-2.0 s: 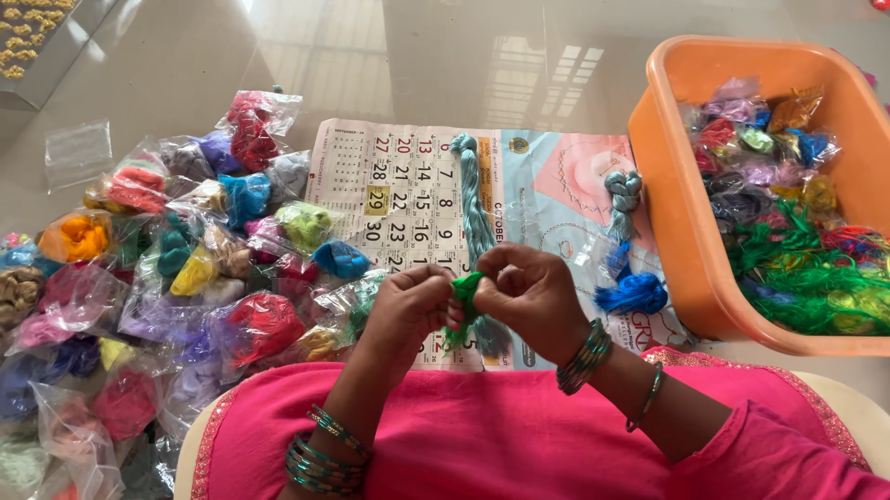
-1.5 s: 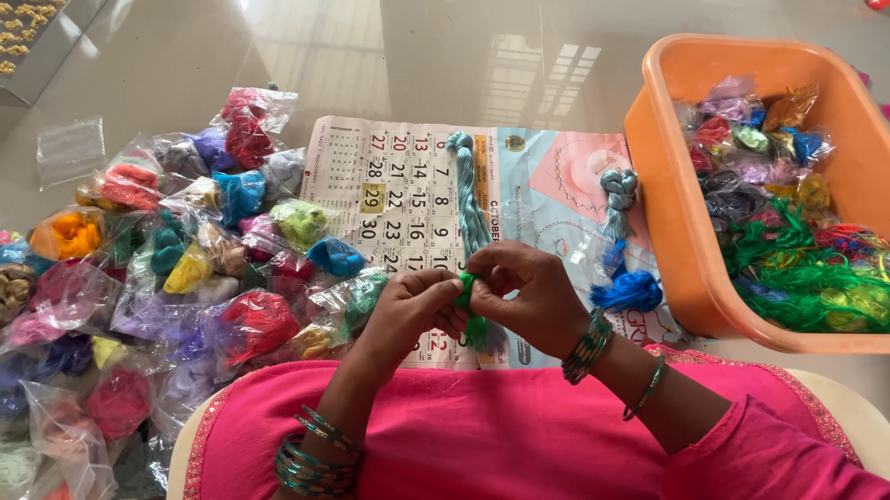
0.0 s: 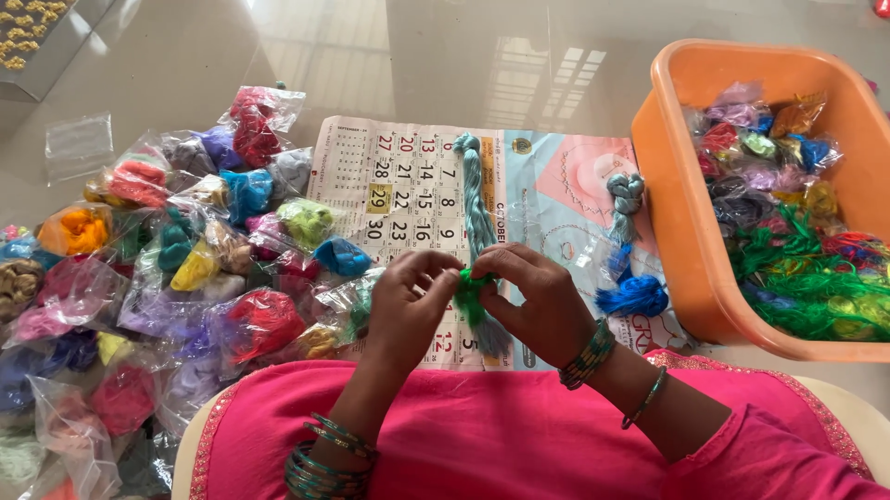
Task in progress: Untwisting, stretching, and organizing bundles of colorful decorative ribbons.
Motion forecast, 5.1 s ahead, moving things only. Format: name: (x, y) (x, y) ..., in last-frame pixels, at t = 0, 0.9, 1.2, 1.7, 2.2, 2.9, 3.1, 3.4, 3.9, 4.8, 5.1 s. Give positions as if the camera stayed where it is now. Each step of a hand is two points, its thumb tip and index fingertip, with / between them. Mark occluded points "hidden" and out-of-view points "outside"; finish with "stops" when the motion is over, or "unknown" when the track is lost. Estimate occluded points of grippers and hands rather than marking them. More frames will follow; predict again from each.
green ribbon bundle: (469, 292) (458, 286) (461, 298) (457, 278) (467, 287) (453, 288) (452, 290) (459, 280) (442, 291) (481, 293) (486, 293)
left hand: (450, 271)/(454, 265) (437, 264)/(448, 268) (451, 270)/(460, 286) (429, 262)/(444, 265) (457, 285)/(462, 289) (439, 263)/(448, 277) (439, 264)/(453, 272) (437, 261)/(451, 269) (431, 257)/(448, 274) (477, 323)/(480, 263) (477, 302)/(479, 283)
right hand: (481, 289)/(478, 269) (478, 291)/(485, 274) (479, 292)/(482, 276) (478, 293)/(485, 281) (480, 292)/(487, 280) (483, 286)/(470, 235) (463, 314)/(448, 249) (484, 277)/(462, 262) (476, 288)/(456, 266) (497, 269)/(502, 292) (498, 267)/(494, 286)

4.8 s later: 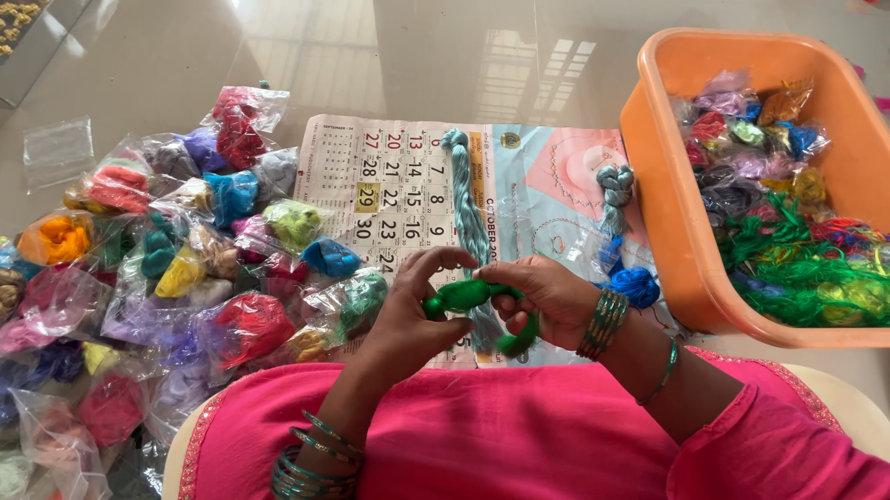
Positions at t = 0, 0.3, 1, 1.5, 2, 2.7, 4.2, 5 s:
green ribbon bundle: (473, 293) (477, 293) (448, 287) (443, 278) (452, 281) (456, 276) (444, 272) (455, 279)
left hand: (469, 324)/(471, 263) (468, 302)/(470, 283) (434, 269)/(447, 275) (433, 272)/(445, 274) (434, 273)/(438, 266) (450, 282)/(446, 257) (417, 264)/(433, 270) (417, 268)/(431, 276)
right hand: (488, 268)/(494, 291) (489, 267)/(486, 286) (482, 258)/(474, 249) (459, 285)/(444, 278) (470, 279)/(452, 277) (472, 273)/(461, 273) (481, 267)/(463, 249) (486, 270)/(479, 267)

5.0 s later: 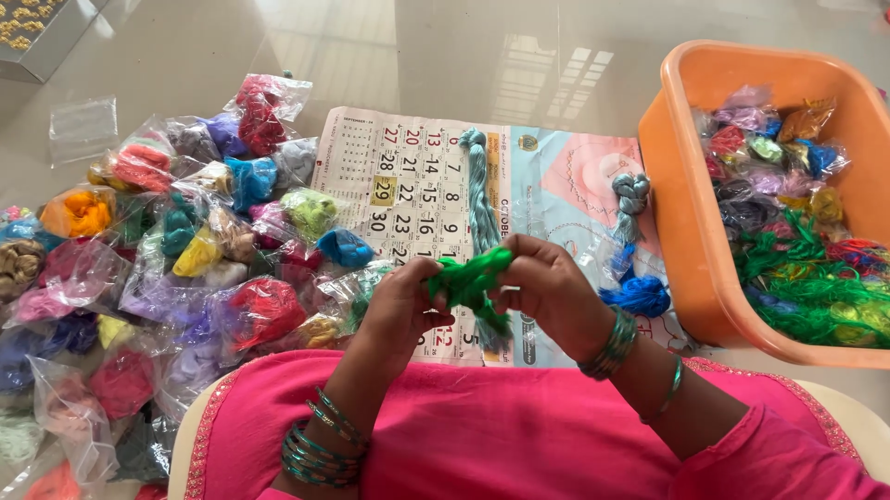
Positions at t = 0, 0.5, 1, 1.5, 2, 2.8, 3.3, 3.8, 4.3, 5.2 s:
green ribbon bundle: (470, 279) (472, 284) (464, 300) (475, 277) (492, 284) (479, 291) (484, 287) (485, 282) (478, 291) (488, 317)
left hand: (432, 266)/(445, 275) (437, 268)/(442, 281) (454, 278)/(456, 283) (447, 270)/(455, 276) (476, 306)/(468, 255) (480, 303)/(487, 303) (474, 286)/(478, 288) (468, 279)/(475, 288) (465, 301)/(469, 290) (447, 290)/(466, 287)
right hand: (501, 271)/(494, 267) (504, 265)/(497, 252) (507, 255)/(483, 259) (521, 256)/(502, 262) (511, 277)/(490, 258) (487, 304)/(471, 277) (492, 319)/(479, 243) (488, 289)/(478, 276) (542, 285)/(525, 270) (558, 305)/(542, 269)

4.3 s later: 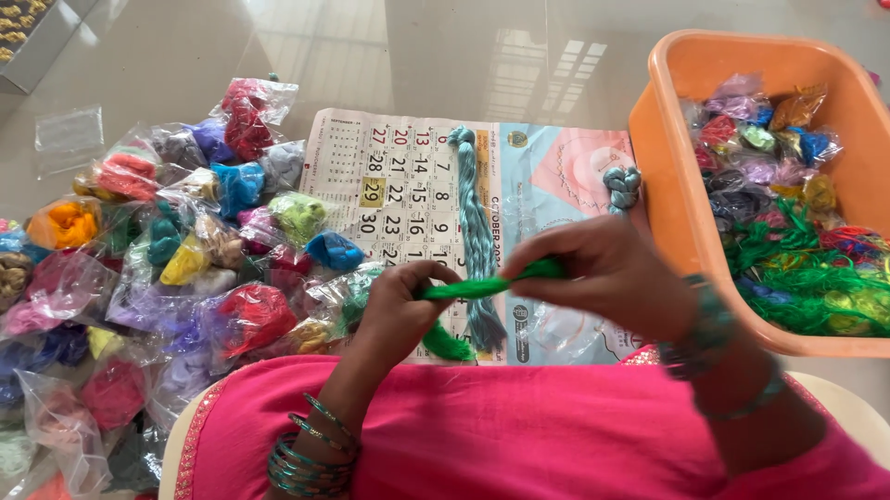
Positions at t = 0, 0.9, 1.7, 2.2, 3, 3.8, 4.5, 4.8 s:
green ribbon bundle: (470, 289) (483, 315) (459, 285) (475, 281) (470, 302) (477, 300) (470, 315) (467, 301)
left hand: (458, 299)/(463, 289) (441, 289)/(460, 285) (428, 274)/(427, 265) (470, 289)/(461, 280) (458, 298)/(449, 297) (465, 294)/(462, 298) (467, 309)/(448, 316) (464, 301)/(456, 306)
right hand: (531, 282)/(514, 267) (552, 300)/(536, 265) (474, 298)/(465, 281) (477, 291)/(475, 270) (474, 311)/(466, 287) (482, 297)/(479, 290) (472, 327)/(466, 293) (478, 312)/(479, 293)

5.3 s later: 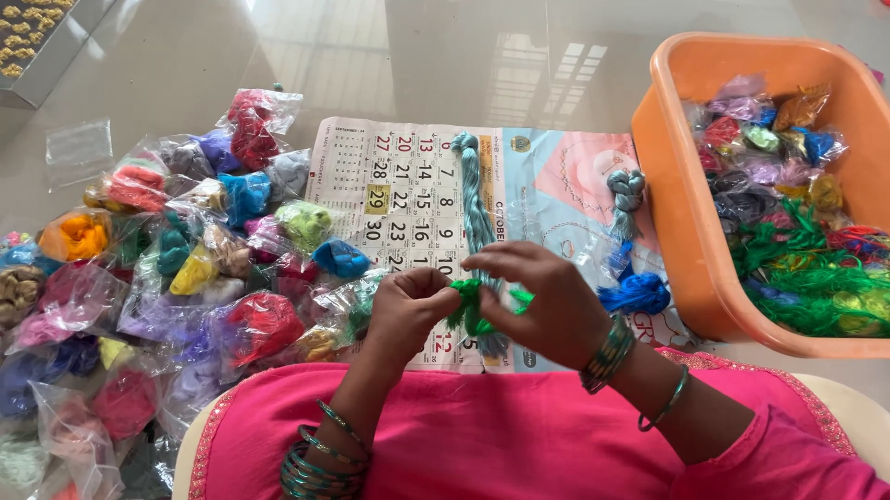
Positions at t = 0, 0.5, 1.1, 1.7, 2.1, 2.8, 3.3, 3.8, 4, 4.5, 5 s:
green ribbon bundle: (470, 301) (468, 302) (471, 289) (468, 279) (465, 300) (465, 304) (473, 289) (536, 233) (600, 242) (661, 311) (606, 134)
left hand: (455, 293)/(455, 297) (454, 284)/(458, 295) (444, 279)/(453, 280) (441, 277)/(451, 284) (431, 273)/(437, 283) (423, 275)/(429, 290) (482, 319)/(459, 241) (416, 304)/(431, 300) (430, 336)/(426, 302) (526, 385)/(495, 209) (490, 313)/(489, 300)
right hand: (487, 290)/(472, 261) (474, 301)/(469, 283) (491, 272)/(481, 267) (490, 275)/(471, 267) (538, 227)/(529, 214) (516, 292)/(525, 285) (497, 274)/(463, 274) (805, 142)/(764, 165) outside (876, 139)/(755, 215) outside

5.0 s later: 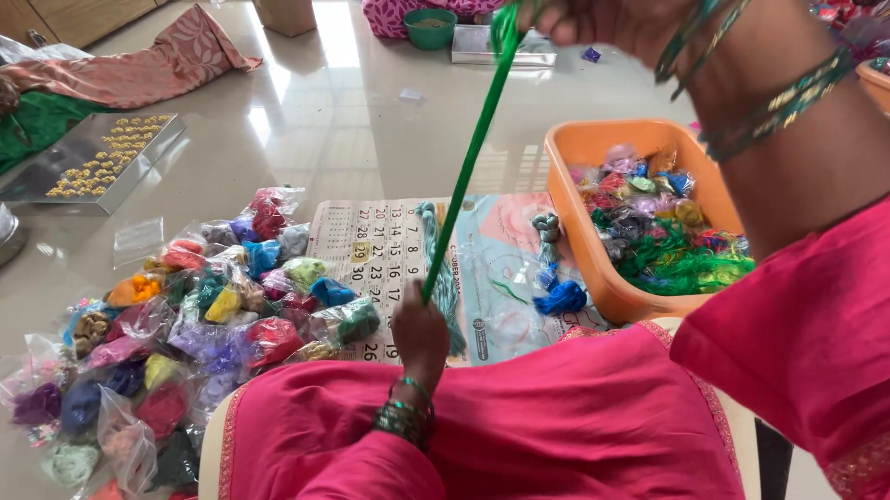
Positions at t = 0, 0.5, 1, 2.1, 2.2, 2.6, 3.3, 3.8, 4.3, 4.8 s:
green ribbon bundle: (470, 160) (431, 243) (467, 185) (402, 269) (411, 262) (414, 270) (425, 253) stops
silver-gray ribbon bundle: (610, 213) (610, 213) (610, 213) (610, 213) (610, 213) (610, 213) (610, 213) (622, 212) (470, 271) (509, 229)
small clear plastic bag: (610, 213) (610, 213) (610, 213) (610, 213) (610, 213) (610, 213) (610, 213) (619, 214) (462, 273) (515, 360)
left hand: (426, 294)/(425, 286) (463, 209)/(406, 148) (449, 336)/(400, 307) (463, 381)/(460, 390) (459, 380)/(457, 389) (455, 361)/(441, 375) (429, 311)/(417, 300) (434, 310)/(427, 300) (438, 282)/(458, 287) (485, 358)/(477, 322)
right hand: outside/(549, 4) (426, 91)/(411, 130) outside/(462, 38) (390, 166)/(382, 170) (386, 164)/(382, 160) (480, 178)/(472, 180) (626, 247)/(619, 244) (631, 208)/(632, 204) (491, 243)/(482, 248) (528, 208)/(522, 209)

